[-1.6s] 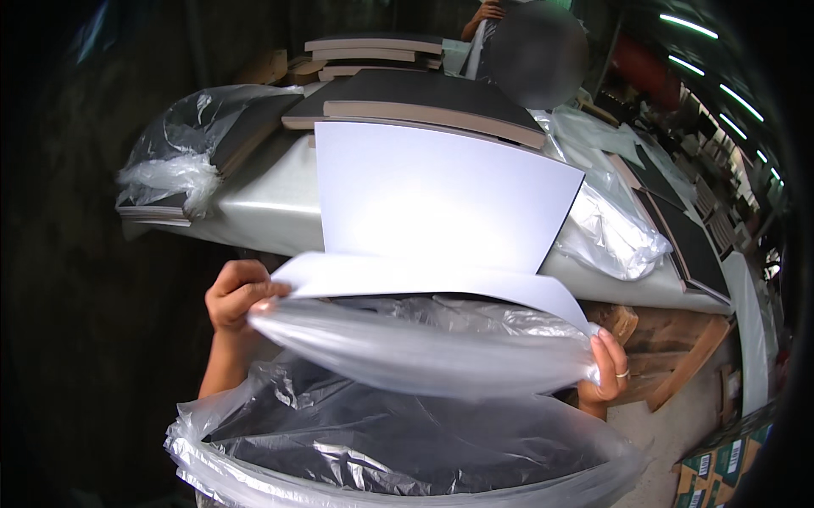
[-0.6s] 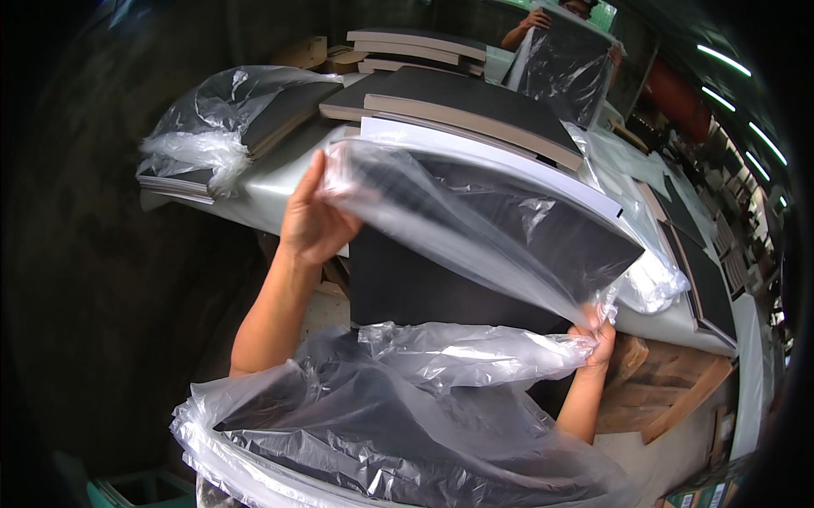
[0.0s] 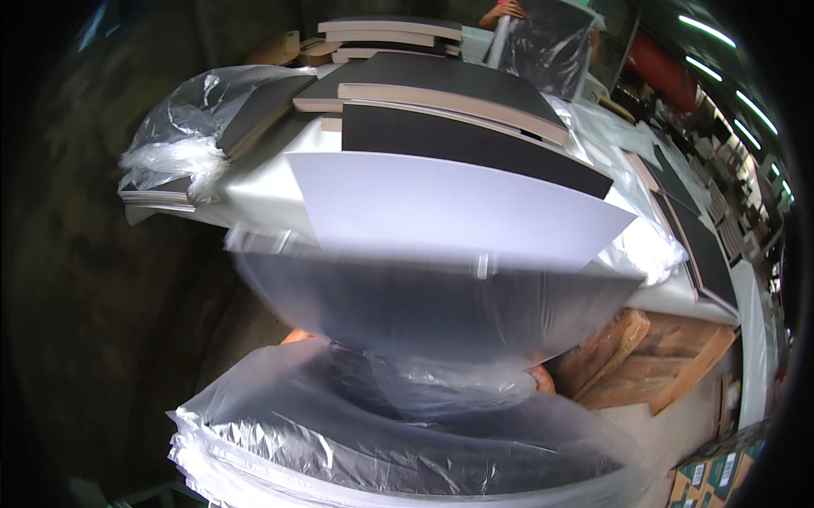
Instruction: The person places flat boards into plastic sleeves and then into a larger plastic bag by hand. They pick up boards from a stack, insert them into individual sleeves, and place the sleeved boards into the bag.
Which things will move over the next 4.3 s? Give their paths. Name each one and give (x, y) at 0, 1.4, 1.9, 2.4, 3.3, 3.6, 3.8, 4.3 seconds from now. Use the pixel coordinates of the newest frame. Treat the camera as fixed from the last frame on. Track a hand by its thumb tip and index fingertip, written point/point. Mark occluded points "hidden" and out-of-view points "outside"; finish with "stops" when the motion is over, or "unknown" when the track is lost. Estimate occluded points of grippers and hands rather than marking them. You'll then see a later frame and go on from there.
black and white board: (432, 311) (422, 331) (427, 413) (421, 427) stops
bunch of clear plastic sleeves: (458, 384) (499, 369) (635, 328) (471, 299) (472, 324) (467, 316) (469, 316) (523, 319)
clear plastic sleeve: (432, 311) (422, 331) (427, 413) (421, 427) stops
left hand: (312, 329)/(314, 326) (313, 325)/(366, 320) (387, 344)/(389, 310) (457, 318)/(448, 308) (438, 292)/(433, 295) (445, 289)/(442, 297) (440, 287)/(439, 302) (419, 349)/(424, 349)
right hand: (523, 365)/(518, 364) (566, 332)/(571, 332) (621, 233)/(596, 226) (472, 289)/(455, 260) (480, 301)/(473, 290) (475, 296)/(470, 287) (480, 300)/(470, 295) (516, 311)/(506, 309)

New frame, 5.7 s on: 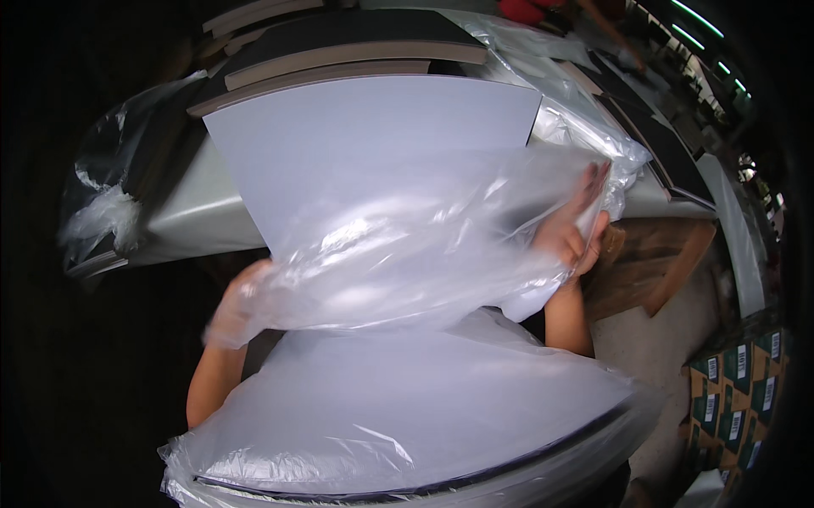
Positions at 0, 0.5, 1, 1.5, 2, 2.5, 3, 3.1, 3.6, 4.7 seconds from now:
black and white board: (375, 171) (369, 179) (400, 264) (388, 230) (414, 372) (388, 414) stops
bunch of clear plastic sleeves: (553, 273) (529, 216) (597, 272) (487, 299) (571, 160) (404, 210) (433, 234) (441, 236) (432, 267) (430, 270)
clear plastic sleeve: (413, 254) (345, 93) (394, 275) (389, 231) (416, 380) (388, 414) stops
left hand: (224, 268)/(253, 249) (199, 148)/(210, 93) (222, 287)/(234, 261) (302, 323)/(305, 325) (329, 393)/(404, 300) (374, 249)/(369, 207) (371, 270)/(367, 250) (372, 255)/(368, 251) (393, 262)/(394, 269) (401, 270)/(397, 266)
right hand: (602, 224)/(583, 189) (561, 106)/(560, 79) (611, 243)/(604, 233) (471, 305)/(467, 303) (601, 69)/(546, 48) (398, 223)/(384, 215) (437, 221)/(430, 207) (447, 223)/(441, 205) (427, 256)/(421, 235) (424, 266)/(414, 238)

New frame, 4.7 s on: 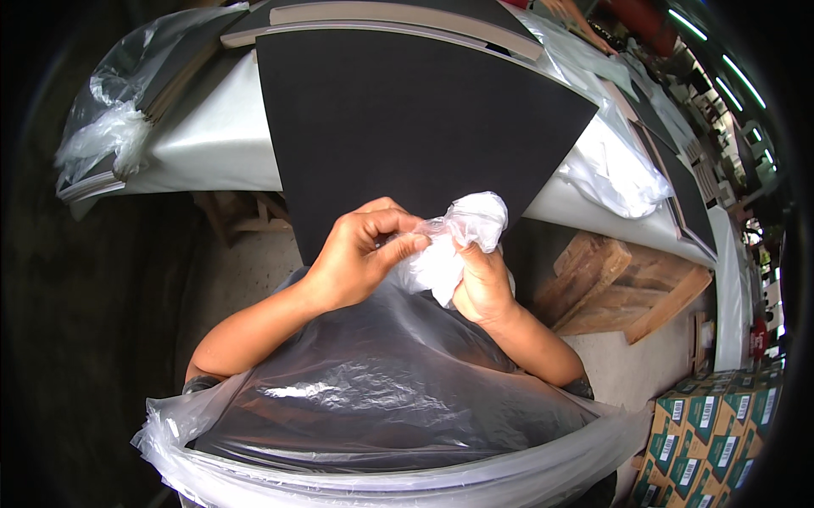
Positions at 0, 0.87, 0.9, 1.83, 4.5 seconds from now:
black and white board: (413, 140) (413, 140) (413, 140) (413, 140) (414, 159)
bunch of clear plastic sleeves: (455, 245) (429, 224) (432, 226) (494, 235) (445, 274)
clear plastic sleeve: hidden hidden hidden (454, 276) (431, 139)
left hand: (426, 239)/(422, 234) (386, 220)/(378, 239) (387, 222)/(379, 241) (403, 297)/(391, 295) (263, 247)/(281, 243)
right hand: (452, 239)/(444, 209) (417, 244)/(416, 227) (417, 244)/(416, 227) (502, 227)/(489, 213) (514, 250)/(508, 256)

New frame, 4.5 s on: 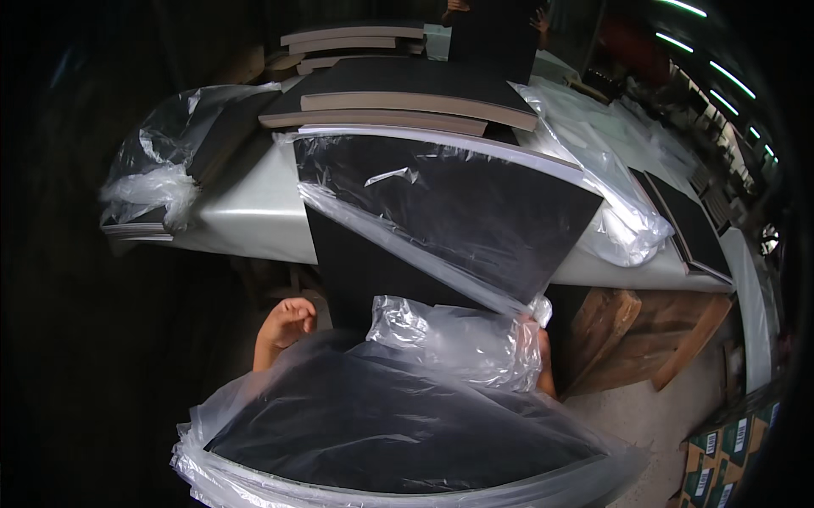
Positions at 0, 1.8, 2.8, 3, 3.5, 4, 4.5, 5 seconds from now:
black and white board: (432, 235) (410, 432) stops
bunch of clear plastic sleeves: (464, 340) (452, 281) (449, 317) (454, 319) (459, 325) (497, 306) (506, 316) (512, 331)
clear plastic sleeve: (445, 216) (410, 432) stops
clear plastic sleeve: hidden hidden hidden hidden (427, 316) (410, 303) (437, 312) (442, 306)
left hand: (298, 312)/(313, 310) (405, 269)/(419, 271) (403, 291)/(402, 310) (407, 292)/(399, 311) (405, 285)/(397, 302) (346, 294)/(360, 316) (323, 325)/(328, 327) (277, 300)/(307, 293)
right hand: (528, 313)/(523, 319) (443, 274)/(433, 251) (444, 298)/(438, 290) (452, 302)/(443, 298) (467, 321)/(458, 317) (510, 286)/(500, 273) (575, 235)/(559, 239) (598, 281)/(575, 241)

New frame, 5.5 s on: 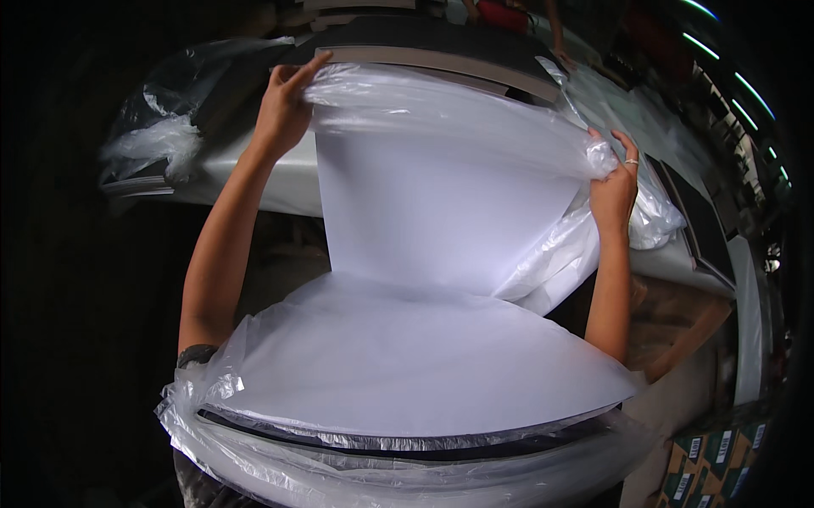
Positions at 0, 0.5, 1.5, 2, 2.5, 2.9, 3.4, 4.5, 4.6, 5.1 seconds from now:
black and white board: (439, 190) (445, 260) (417, 386) stops
bunch of clear plastic sleeves: (560, 254) (583, 313) (556, 209) (461, 259) (468, 261) (473, 267) (475, 272) (529, 300) (570, 278) (509, 317)
clear plastic sleeve: (445, 117) (443, 260) (417, 386) stops
clear plastic sleeve: hidden hidden hidden hidden hidden hidden hidden (429, 227) (502, 274) (454, 239)
left hand: (299, 106)/(327, 57) (297, 230)/(314, 218) (431, 302)/(468, 221) (436, 242)/(429, 240) (430, 238)/(427, 245) (435, 249)/(432, 254) (433, 249)/(431, 251) (385, 248)/(389, 262) (383, 298)/(380, 298) (306, 206)/(331, 194)
right hand: (609, 172)/(607, 144) (608, 296)/(599, 284) (605, 157)/(522, 126) (475, 229)/(444, 213) (460, 250)/(452, 232) (461, 251)/(454, 241) (471, 251)/(464, 247) (544, 281)/(535, 258) (595, 255)/(581, 230) (582, 270)/(563, 263)

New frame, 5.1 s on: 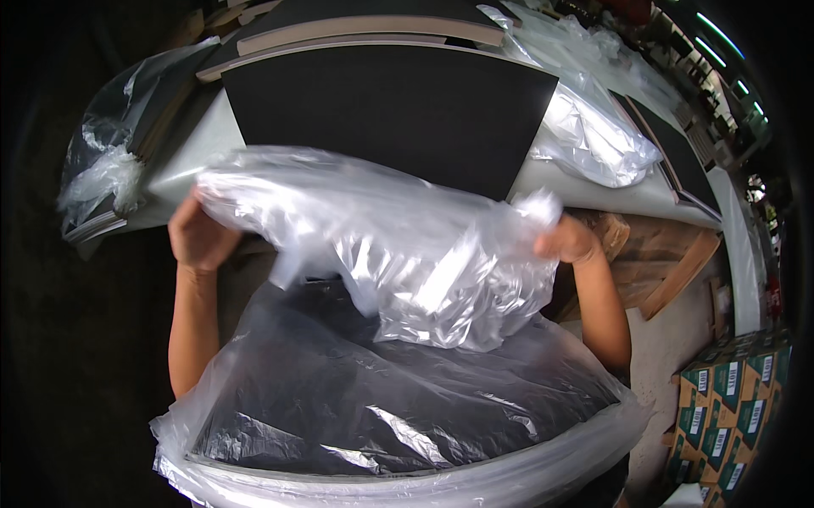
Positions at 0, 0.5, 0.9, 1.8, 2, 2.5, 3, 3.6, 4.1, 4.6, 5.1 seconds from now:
black and white board: (388, 127) (388, 127) (363, 162) (386, 248) (381, 380) stops
bunch of clear plastic sleeves: (477, 279) (472, 279) (453, 215) (455, 279) (560, 247) (406, 208) (407, 229) (409, 237) (414, 240) stops
clear plastic sleeve: (369, 216) (338, 263) (333, 113) (386, 249) (381, 380) stops
left hand: (231, 214)/(256, 192) (229, 265)/(246, 222) (206, 138)/(213, 86) (292, 296)/(295, 299) (273, 262)/(275, 264) (369, 205)/(376, 215) (370, 216)/(375, 212) (365, 217)/(369, 227) (368, 223)/(368, 238) (365, 227)/(370, 224) (349, 204)/(360, 209)
right hand: (549, 213)/(526, 209) (542, 165)/(548, 155) (568, 124)/(562, 90) (549, 252)/(543, 251) (617, 229)/(618, 224) (401, 182)/(359, 173) (395, 202)/(385, 188) (408, 219)/(399, 205) (411, 221)/(400, 209) (415, 225)/(404, 218) (427, 233)/(415, 236)

